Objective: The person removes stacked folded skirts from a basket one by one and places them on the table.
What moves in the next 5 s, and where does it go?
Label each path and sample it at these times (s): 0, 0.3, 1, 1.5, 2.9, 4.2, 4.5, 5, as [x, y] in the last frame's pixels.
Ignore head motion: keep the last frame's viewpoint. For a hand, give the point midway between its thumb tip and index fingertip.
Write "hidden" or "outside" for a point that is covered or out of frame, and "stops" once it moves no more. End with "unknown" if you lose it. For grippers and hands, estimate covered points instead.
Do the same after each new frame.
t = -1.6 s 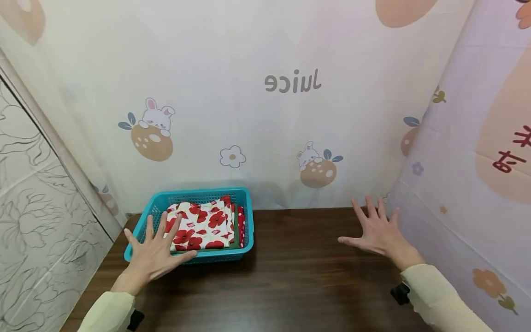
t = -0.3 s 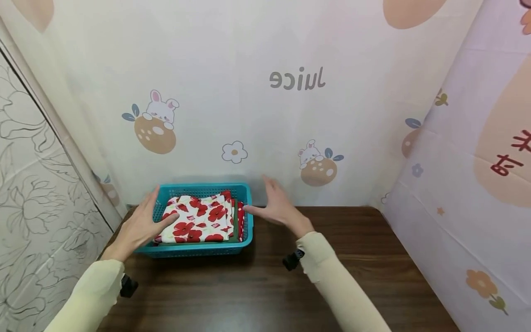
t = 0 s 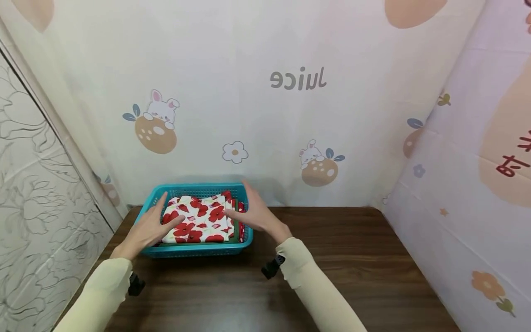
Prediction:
left hand: [180, 204] [184, 208] [189, 214] [185, 214] [184, 218] [186, 223] [189, 219] [188, 224]
right hand: [240, 196] [232, 202] [228, 213] [229, 213] [224, 214] [224, 214] [221, 213] [220, 221]

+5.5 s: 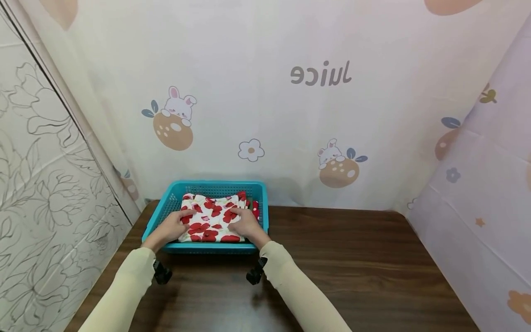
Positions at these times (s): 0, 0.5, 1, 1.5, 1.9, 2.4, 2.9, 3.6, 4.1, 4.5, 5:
white skirt with red flowers: [212, 219] [211, 218] [207, 215] [224, 212] [254, 213] [308, 225] [343, 236] [362, 243] [365, 237] [360, 235] [358, 236]
left hand: [201, 220] [201, 214] [198, 209] [212, 205] [242, 206] [288, 214] [319, 225] [343, 239] [348, 235] [349, 238] [343, 238]
right hand: [236, 219] [234, 215] [233, 209] [254, 203] [286, 203] [332, 215] [360, 226] [384, 239] [386, 235] [386, 234] [392, 238]

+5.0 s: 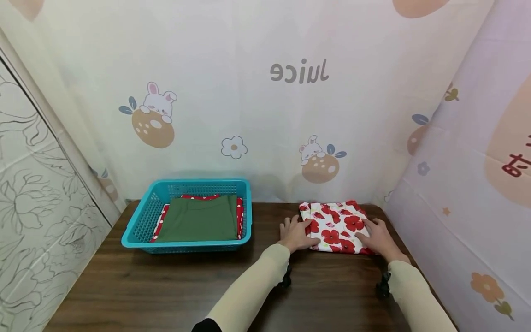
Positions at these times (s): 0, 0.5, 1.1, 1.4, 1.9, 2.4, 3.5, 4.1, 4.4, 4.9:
left hand: [325, 231] [328, 222] [304, 204] [272, 200] [212, 190] [181, 196] [181, 210] [186, 214] [194, 211] [198, 225]
right hand: [370, 229] [365, 226] [330, 198] [310, 186] [269, 182] [233, 187] [228, 210] [220, 215] [220, 216] [219, 220]

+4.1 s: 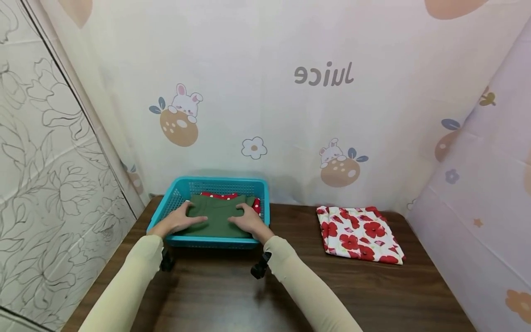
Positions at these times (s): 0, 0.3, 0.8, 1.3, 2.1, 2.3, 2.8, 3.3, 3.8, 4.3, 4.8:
olive green skirt: [217, 216] [219, 215] [220, 215] [221, 215] [220, 215] [220, 215] [220, 215] [219, 215] [226, 204] [249, 199] [282, 202]
left hand: [207, 211] [214, 209] [217, 221] [218, 222] [216, 219] [217, 218] [220, 220] [217, 219] [223, 202] [249, 196] [280, 198]
right hand: [239, 213] [239, 214] [238, 218] [240, 215] [239, 216] [239, 216] [236, 219] [235, 217] [247, 201] [273, 194] [304, 200]

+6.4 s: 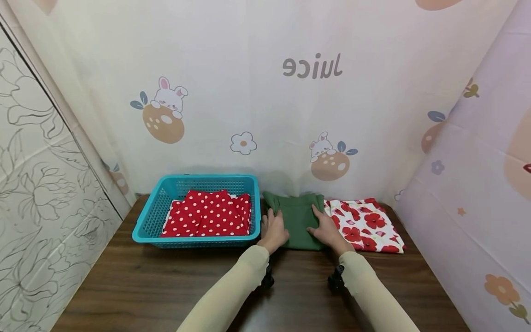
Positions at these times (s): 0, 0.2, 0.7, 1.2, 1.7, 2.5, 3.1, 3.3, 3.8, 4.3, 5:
left hand: [292, 221] [288, 222] [302, 212] [312, 208] [274, 196] [200, 182] [188, 192] [191, 197] [192, 205] [189, 209] [185, 220]
right hand: [319, 216] [319, 216] [321, 215] [320, 213] [296, 200] [251, 187] [235, 198] [233, 202] [230, 216] stops

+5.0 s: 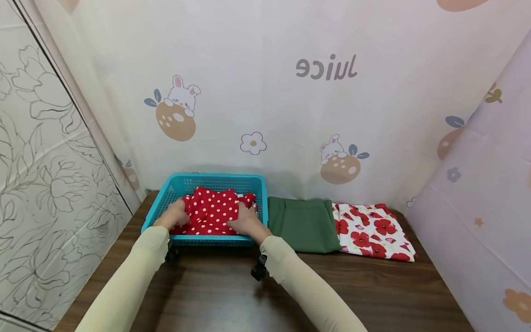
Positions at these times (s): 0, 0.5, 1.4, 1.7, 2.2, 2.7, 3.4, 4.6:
left hand: [193, 217] [189, 218] [196, 209] [199, 217] [200, 219] [201, 219] [207, 213] [204, 215]

